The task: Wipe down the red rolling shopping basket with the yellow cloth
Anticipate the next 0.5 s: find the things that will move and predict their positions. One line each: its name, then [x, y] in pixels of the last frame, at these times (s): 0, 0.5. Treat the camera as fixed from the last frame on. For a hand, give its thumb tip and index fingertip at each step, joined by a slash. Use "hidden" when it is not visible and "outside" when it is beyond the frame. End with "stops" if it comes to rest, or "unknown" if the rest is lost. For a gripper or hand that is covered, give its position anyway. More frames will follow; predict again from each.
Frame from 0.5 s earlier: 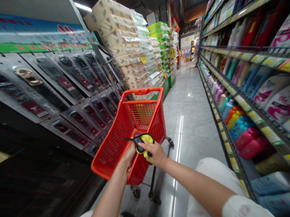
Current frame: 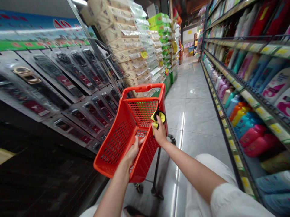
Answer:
yellow and gray cloth: [157, 119] [152, 134]
right hand: [153, 125]/[154, 116] [151, 142]/[149, 130]

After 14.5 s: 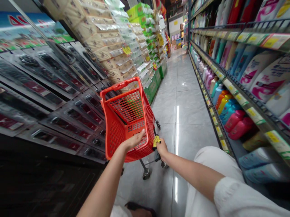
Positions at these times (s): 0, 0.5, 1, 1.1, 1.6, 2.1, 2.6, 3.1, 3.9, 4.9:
red rolling shopping basket: [129, 120] [127, 121] [128, 119] [128, 119] [128, 121] [128, 126] [127, 127] [125, 127] [126, 121] [124, 122]
yellow and gray cloth: [156, 143] [155, 150] [156, 143] [156, 141] [153, 126] [147, 116] [147, 117] [159, 131] [154, 140] [163, 119]
left hand: [146, 129]/[150, 136] [143, 138]/[141, 149] [147, 133]/[144, 144] [148, 133]/[145, 143] [149, 133]/[148, 141] [153, 136]/[155, 143] [138, 154]/[132, 160] [140, 152]/[135, 158] [145, 142]/[140, 151] [142, 144]/[138, 154]
right hand: [156, 142]/[155, 139] [153, 144]/[154, 143] [154, 141]/[154, 138] [154, 139]/[154, 136] [152, 127]/[152, 121] [150, 118]/[148, 116] [149, 119]/[147, 116] [156, 127]/[156, 125] [156, 138]/[157, 134] [164, 117]/[163, 115]

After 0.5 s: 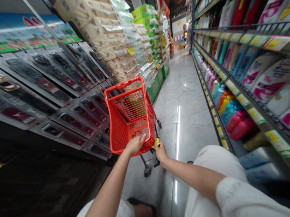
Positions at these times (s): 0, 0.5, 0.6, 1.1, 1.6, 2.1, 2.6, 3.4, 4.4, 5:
red rolling shopping basket: [131, 118] [132, 116] [132, 116] [132, 117] [132, 123] [131, 123] [129, 123] [130, 118] stops
yellow and gray cloth: [156, 146] [158, 140] [158, 139] [156, 124] [150, 114] [150, 114] [162, 128] [156, 137] [165, 117] [168, 133]
left hand: [146, 134]/[143, 145] [150, 130]/[146, 141] [150, 130]/[147, 140] [152, 130]/[151, 138] [156, 133]/[157, 140] [141, 149]/[135, 155] [143, 147]/[137, 153] [148, 138]/[142, 147] [145, 140]/[141, 149] [148, 138]/[143, 147]
right hand: [155, 141]/[156, 140] [156, 138]/[156, 135] [156, 136]/[156, 133] [155, 124]/[154, 119] [153, 116]/[151, 114] [152, 117]/[150, 113] [158, 124]/[159, 123] [158, 135]/[159, 131] [166, 115]/[166, 114] [166, 127]/[167, 128]

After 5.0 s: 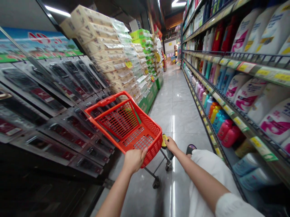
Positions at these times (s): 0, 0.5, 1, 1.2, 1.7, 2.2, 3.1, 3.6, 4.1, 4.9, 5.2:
red rolling shopping basket: [128, 128] [129, 123] [125, 124] [124, 126] [122, 131] [121, 131] [122, 127] [122, 129] [120, 130] stops
yellow and gray cloth: [165, 142] [164, 132] [162, 134] [162, 135] [159, 130] [161, 129] [165, 127] [166, 124] [164, 128] [162, 144] [166, 126]
left hand: [146, 147]/[141, 158] [155, 138]/[150, 146] [156, 135]/[150, 145] [155, 136]/[150, 145] [156, 137]/[152, 146] [159, 140]/[155, 147] [153, 145]/[149, 150] [156, 144]/[152, 149] [157, 142]/[152, 148] [156, 135]/[153, 139] [156, 135]/[152, 140]
right hand: [163, 136]/[164, 138] [164, 134]/[165, 130] [160, 134]/[163, 129] [161, 135]/[163, 130] [158, 129]/[157, 127] unknown

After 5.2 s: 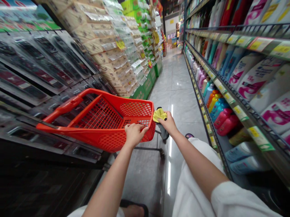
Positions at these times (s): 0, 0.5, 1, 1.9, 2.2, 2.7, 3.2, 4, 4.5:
red rolling shopping basket: [106, 122] [108, 123] [102, 125] [102, 125] [103, 125] [103, 124] [101, 125] [100, 127] [97, 133]
yellow and gray cloth: [159, 117] [154, 119] [149, 125] [149, 124] [163, 115] [158, 123] [156, 128] [156, 127] [151, 122]
left hand: [148, 126]/[145, 131] [150, 130]/[146, 135] [147, 130]/[145, 135] [140, 127]/[142, 134] [139, 129]/[142, 137] [141, 131]/[142, 140] [146, 131]/[144, 136] [140, 124]/[142, 121] [127, 129]/[125, 133]
right hand: [157, 120]/[160, 114] [154, 110]/[156, 113] [148, 127]/[151, 118] [147, 126]/[144, 122] [159, 116]/[162, 108] [157, 124]/[157, 117] [153, 130]/[154, 121] [155, 127]/[157, 120] [155, 128]/[147, 119]

